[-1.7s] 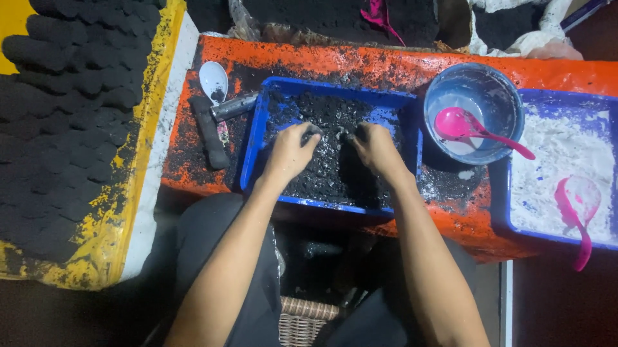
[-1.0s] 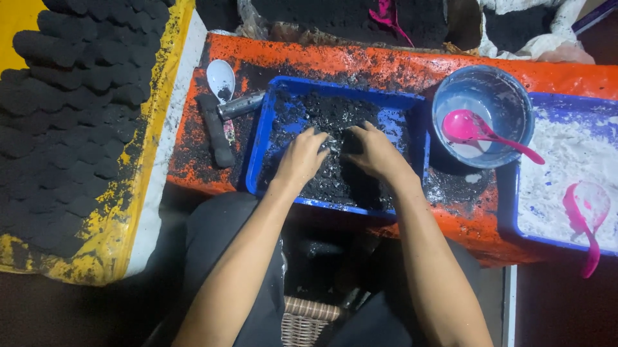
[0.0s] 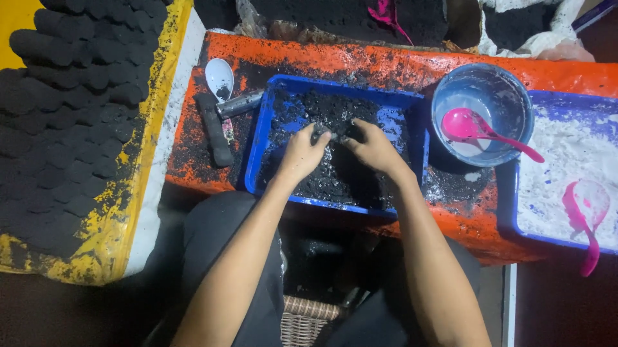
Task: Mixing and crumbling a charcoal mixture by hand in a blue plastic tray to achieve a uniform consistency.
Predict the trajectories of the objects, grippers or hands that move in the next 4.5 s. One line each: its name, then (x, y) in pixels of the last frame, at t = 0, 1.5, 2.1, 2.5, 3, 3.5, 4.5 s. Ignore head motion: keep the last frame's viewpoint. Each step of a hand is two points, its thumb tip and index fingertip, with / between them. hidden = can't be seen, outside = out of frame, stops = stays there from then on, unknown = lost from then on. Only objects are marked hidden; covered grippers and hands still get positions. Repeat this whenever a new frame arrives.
left hand: (327, 131)/(314, 126) (313, 157)/(305, 138) (321, 144)/(311, 137) (324, 132)/(318, 138) (326, 143)/(322, 143) (326, 134)/(321, 146) (333, 135)/(327, 150)
right hand: (347, 141)/(351, 121) (329, 174)/(330, 129) (354, 131)/(355, 126) (353, 129)/(354, 144) (354, 135)/(356, 130) (355, 130)/(353, 139) (357, 139)/(360, 119)

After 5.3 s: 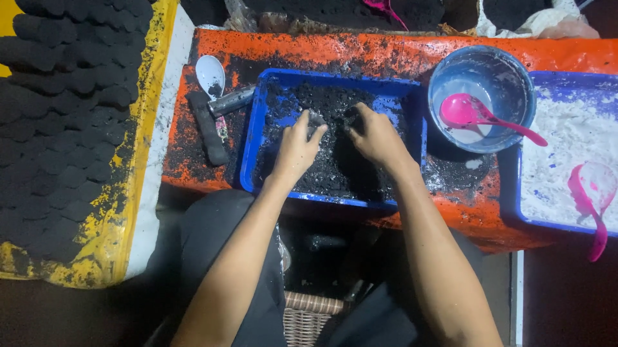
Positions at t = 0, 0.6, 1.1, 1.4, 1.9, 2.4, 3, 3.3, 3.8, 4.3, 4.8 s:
left hand: (326, 126)/(309, 114) (308, 141)/(298, 130) (277, 143)/(281, 128) (274, 139)/(278, 135) (290, 140)/(287, 117) (273, 150)/(277, 139) (271, 138)/(274, 131) (272, 141)/(276, 132) (308, 134)/(304, 133) (331, 154)/(308, 128) (321, 161)/(317, 131)
right hand: (351, 132)/(356, 108) (363, 166)/(367, 129) (363, 144)/(367, 127) (363, 144)/(366, 124) (362, 144)/(365, 126) (363, 146)/(364, 127) (356, 149)/(356, 129) (358, 148)/(357, 128) (362, 143)/(362, 124) (331, 172)/(342, 122) (330, 168)/(333, 128)

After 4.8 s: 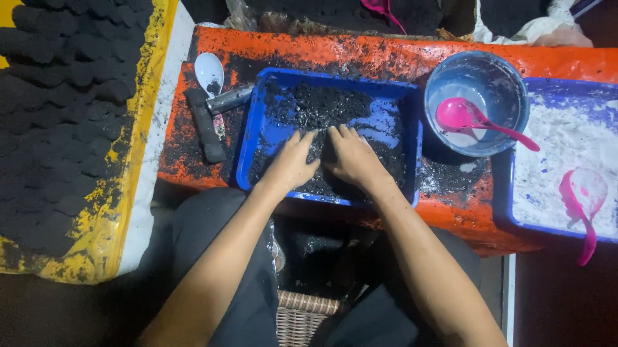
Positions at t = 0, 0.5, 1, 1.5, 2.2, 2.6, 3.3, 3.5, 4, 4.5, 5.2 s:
left hand: (318, 161)/(314, 131) (314, 159)/(310, 132) (314, 158)/(309, 130) (315, 151)/(313, 129) (320, 133)/(314, 154) (313, 132)/(311, 128) (315, 118)/(315, 151) (312, 123)/(314, 140) (331, 141)/(320, 135) (314, 121)/(315, 153) (317, 130)/(311, 118)
right hand: (327, 168)/(331, 128) (333, 156)/(325, 135) (338, 158)/(335, 136) (335, 151)/(337, 134) (332, 128)/(336, 142) (343, 127)/(355, 109) (338, 131)/(344, 122) (348, 124)/(352, 137) (340, 129)/(343, 122) (351, 118)/(350, 130) (322, 148)/(325, 115)

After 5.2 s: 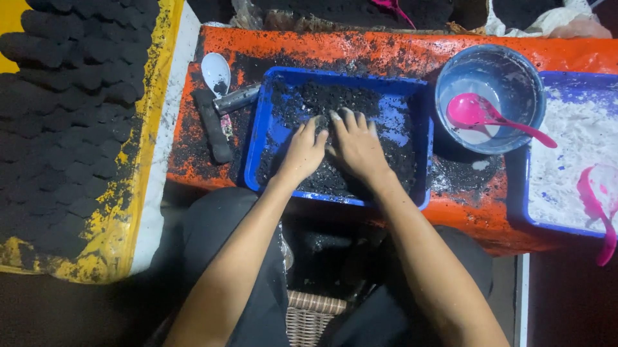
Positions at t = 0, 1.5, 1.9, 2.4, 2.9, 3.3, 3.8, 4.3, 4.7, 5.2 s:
left hand: (325, 130)/(319, 117) (320, 126)/(312, 114) (318, 127)/(312, 109) (326, 129)/(327, 117) (329, 145)/(327, 136) (323, 122)/(317, 147) (327, 131)/(320, 133) (326, 135)/(316, 132) (327, 137)/(309, 118) (326, 114)/(324, 114)
right hand: (330, 147)/(334, 114) (341, 127)/(349, 142) (339, 141)/(341, 113) (348, 134)/(347, 120) (350, 132)/(348, 123) (338, 141)/(346, 141) (347, 138)/(353, 120) (354, 126)/(358, 121) (337, 187)/(355, 122) (335, 164)/(335, 120)

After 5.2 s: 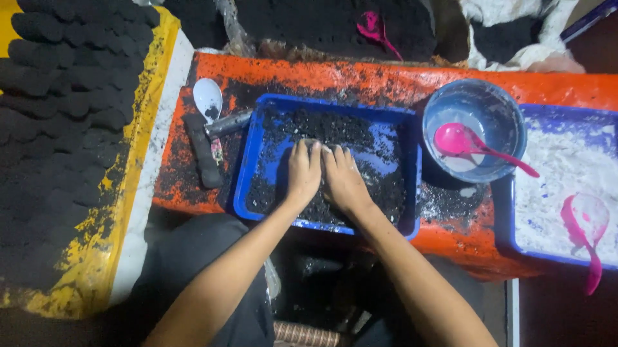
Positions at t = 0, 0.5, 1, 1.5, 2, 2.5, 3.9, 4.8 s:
left hand: (316, 143)/(315, 142) (312, 137)/(300, 147) (312, 139)/(308, 165) (311, 134)/(310, 167) (325, 158)/(324, 152) (327, 145)/(315, 161) (307, 158)/(304, 153) (316, 156)/(306, 155)
right hand: (325, 191)/(325, 148) (330, 176)/(330, 145) (330, 156)/(332, 143) (333, 160)/(340, 137) (335, 161)/(343, 138) (339, 157)/(339, 136) (334, 155)/(337, 137) (351, 156)/(350, 148)

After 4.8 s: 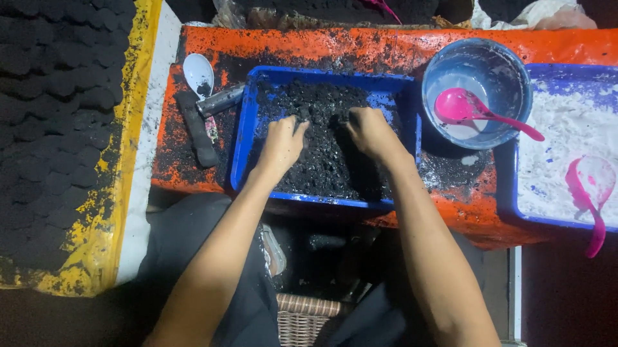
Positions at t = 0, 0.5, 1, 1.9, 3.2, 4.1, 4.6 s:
left hand: (310, 127)/(301, 126) (304, 125)/(299, 110) (303, 166)/(299, 140) (304, 169)/(299, 139) (306, 152)/(300, 130) (313, 139)/(313, 129) (316, 126)/(318, 141)
right hand: (347, 125)/(346, 117) (360, 132)/(360, 104) (342, 180)/(346, 148) (366, 160)/(366, 153) (340, 143)/(342, 126) (336, 141)/(333, 125) (330, 129)/(331, 140)

